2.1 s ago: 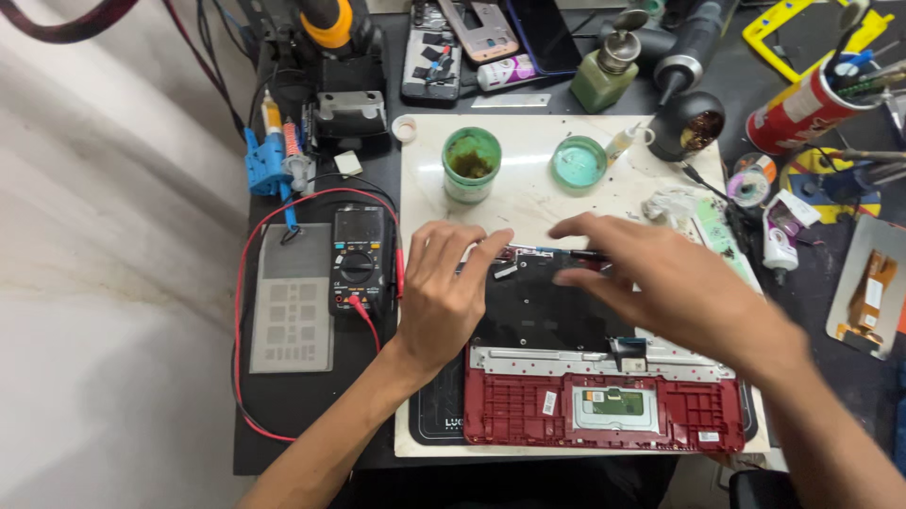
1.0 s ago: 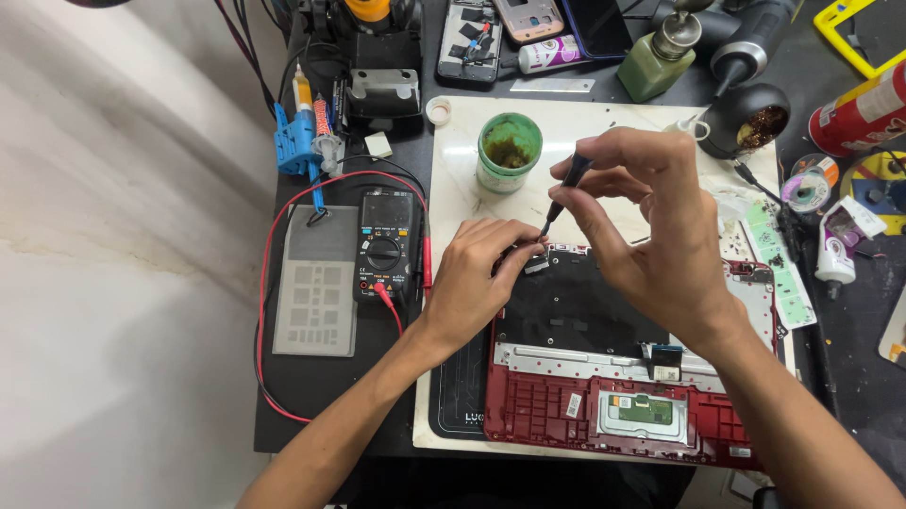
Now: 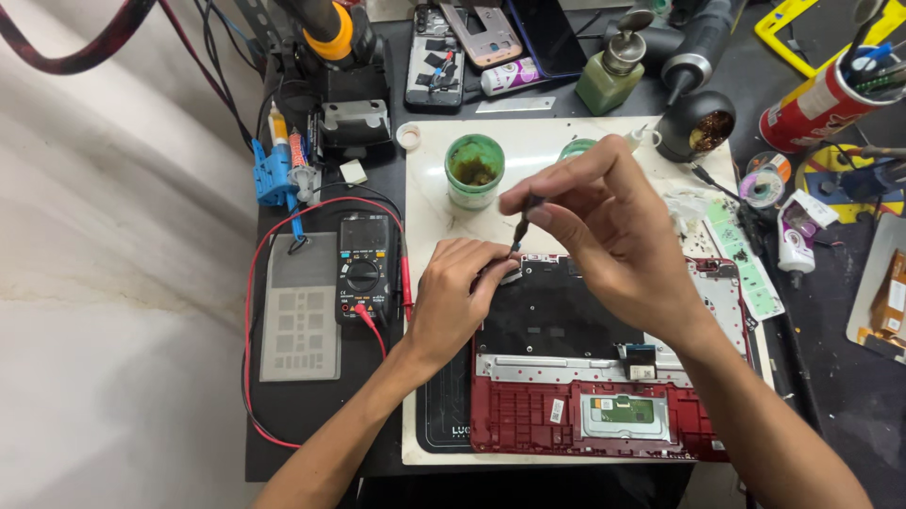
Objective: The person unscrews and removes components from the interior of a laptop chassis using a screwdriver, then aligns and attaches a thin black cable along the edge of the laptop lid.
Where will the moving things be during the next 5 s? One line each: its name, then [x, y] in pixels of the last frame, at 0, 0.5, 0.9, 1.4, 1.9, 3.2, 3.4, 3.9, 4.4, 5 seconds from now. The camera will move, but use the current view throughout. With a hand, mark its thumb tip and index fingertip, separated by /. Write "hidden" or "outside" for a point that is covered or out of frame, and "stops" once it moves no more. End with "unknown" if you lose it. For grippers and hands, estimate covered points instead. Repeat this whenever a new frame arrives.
dark blue precision screwdriver: [524, 223] [531, 227] [516, 233] [526, 221] [521, 233] [810, 248] [801, 258] [776, 263] [769, 262] [762, 262]
right hand: [538, 221]/[552, 190] [514, 235]/[542, 195] [514, 233]/[536, 197] [526, 235]/[540, 202] [526, 240]/[533, 206] [774, 272]/[788, 252] [778, 283]/[781, 267] [765, 293]/[769, 275] [763, 281]/[769, 273] [758, 279]/[757, 262]

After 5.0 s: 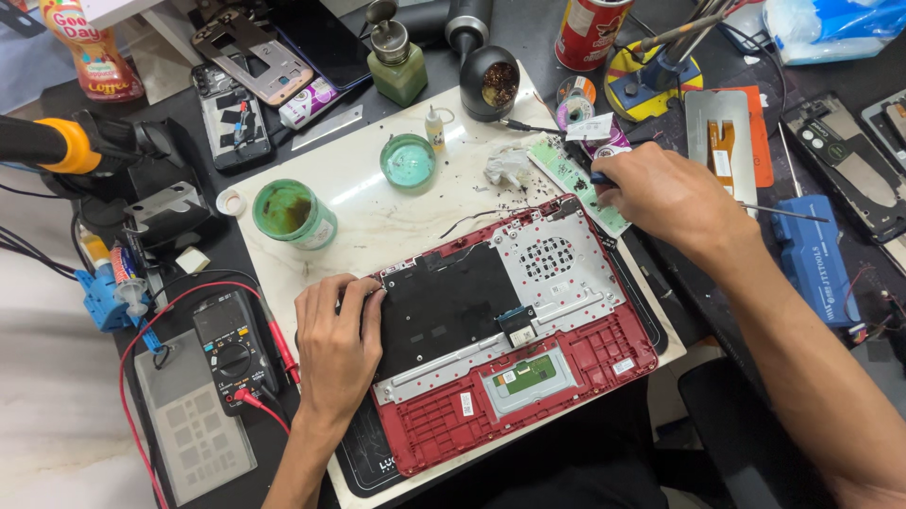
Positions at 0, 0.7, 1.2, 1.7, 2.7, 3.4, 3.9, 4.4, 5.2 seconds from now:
dark blue precision screwdriver: [603, 180] [602, 185] [608, 187] [608, 187] [708, 119] [782, 105] [769, 108] [758, 112] [835, 12]
left hand: [379, 296]/[373, 286] [379, 295]/[372, 287] [378, 296]/[372, 285] [378, 297]/[372, 286] [363, 290]/[355, 291] [540, 225]/[538, 214] [588, 184]/[609, 182] [596, 191]/[608, 191] [592, 163]/[581, 155]
right hand: [604, 197]/[601, 181] [612, 194]/[589, 182] [628, 195]/[605, 193] [610, 200]/[592, 187] [681, 142]/[678, 126] [769, 105]/[760, 106] [763, 100]/[756, 101] [760, 96]/[753, 101] [789, 34]/[788, 62]

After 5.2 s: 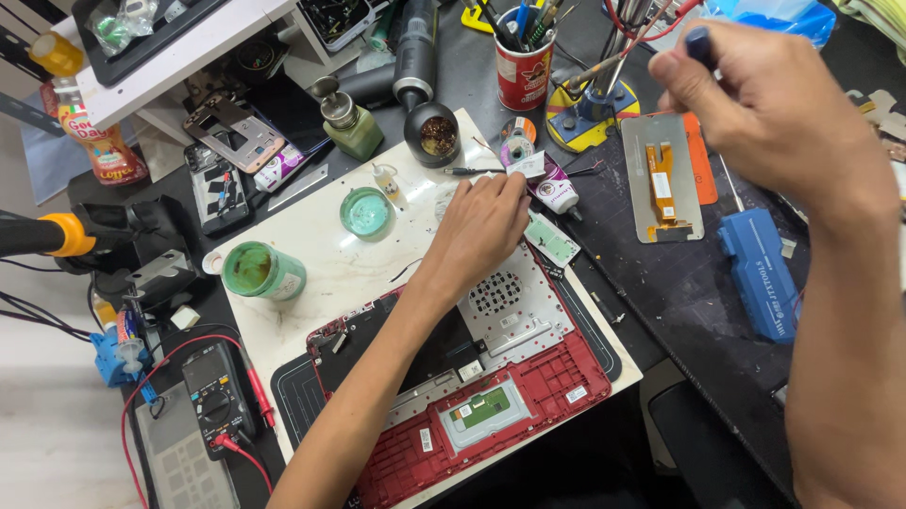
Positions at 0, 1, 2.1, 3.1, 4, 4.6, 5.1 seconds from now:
dark blue precision screwdriver: [697, 51] [679, 205] [666, 196] [623, 193] [536, 206] [536, 202] [532, 209]
left hand: [526, 202]/[517, 195] [512, 227]/[512, 210] [511, 232]/[506, 222] [487, 212]/[484, 203] [495, 232]/[490, 228] [493, 228]/[493, 223] [490, 221]/[489, 208]
right hand: [656, 77]/[672, 97] [540, 241]/[554, 192] [535, 209]/[544, 159] [500, 208]/[524, 156] [554, 216]/[518, 198] [549, 212]/[518, 193] [544, 216]/[513, 203]

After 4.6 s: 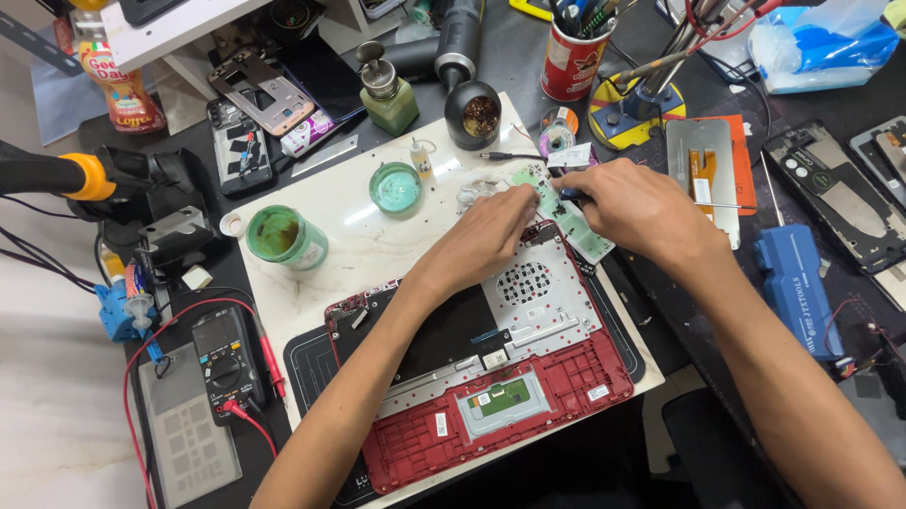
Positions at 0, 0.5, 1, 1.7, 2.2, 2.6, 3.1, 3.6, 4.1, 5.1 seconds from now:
dark blue precision screwdriver: [575, 194] [570, 201] [577, 191] [696, 186] [581, 195] [575, 201] [581, 184] [579, 170] stops
right hand: [587, 205]/[556, 183] [582, 209]/[550, 193] [578, 209]/[559, 181] [562, 207]/[580, 145] [591, 205]/[578, 191] [589, 214]/[565, 197] [575, 228]/[584, 180] [570, 221]/[584, 162] [574, 216]/[587, 162] [566, 212]/[584, 157]

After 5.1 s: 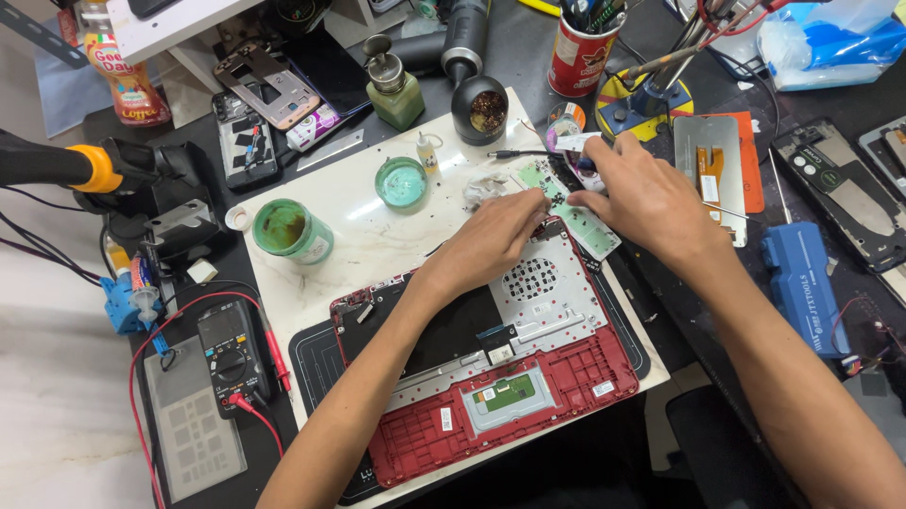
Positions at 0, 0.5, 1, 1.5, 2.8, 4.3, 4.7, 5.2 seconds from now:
dark blue precision screwdriver: [586, 163] [582, 163] [590, 168] [586, 157] [616, 132] [561, 163] [556, 160] [570, 166]
left hand: [543, 218]/[538, 215] [542, 218]/[537, 215] [543, 217]/[538, 214] [543, 217]/[535, 214] [552, 210]/[548, 198] [462, 250]/[482, 226] [478, 251]/[478, 242] [532, 215]/[545, 189]
right hand: [572, 206]/[591, 151] [570, 209]/[590, 152] [584, 220]/[599, 157] [574, 191]/[595, 151] [594, 160]/[625, 128] [548, 165]/[591, 100] [547, 167]/[583, 112] [546, 173]/[604, 126]

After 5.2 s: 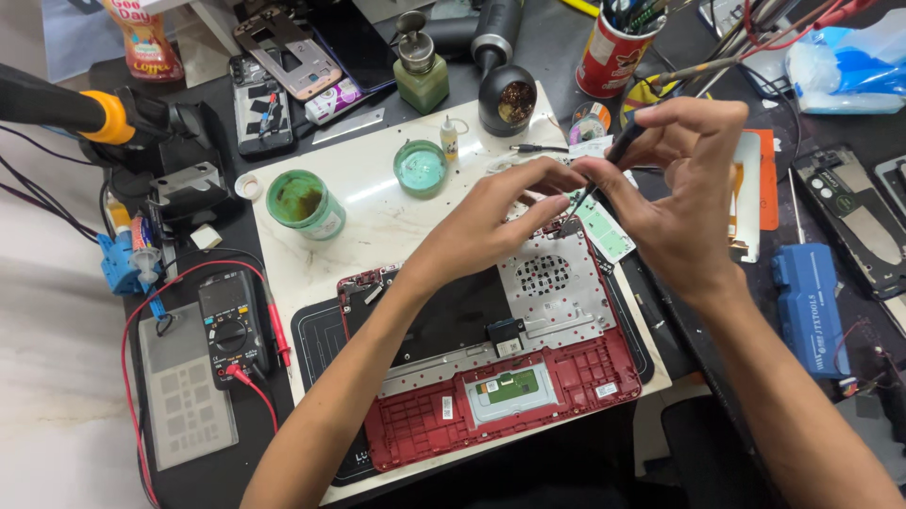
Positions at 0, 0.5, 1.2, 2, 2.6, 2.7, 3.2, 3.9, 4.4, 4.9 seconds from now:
dark blue precision screwdriver: [612, 158] [618, 168] [610, 138] [610, 150] [610, 162] [614, 158] [606, 165] [710, 105] [784, 53] [765, 73]
left hand: [565, 205]/[578, 181] [579, 213]/[610, 171] [596, 190]/[608, 169] [600, 202]/[615, 179] [587, 202]/[588, 185] [590, 209]/[583, 190] [595, 245]/[575, 196] [595, 222]/[588, 213] [574, 215]/[599, 206] [575, 224]/[588, 217]
right hand: [584, 164]/[654, 121] [600, 174]/[644, 151] [610, 158]/[637, 122] [615, 152]/[643, 122] [595, 175]/[627, 138] [599, 173]/[633, 135] [612, 178]/[639, 132] [739, 93]/[813, 32] [793, 67]/outside [773, 78]/[851, 28]

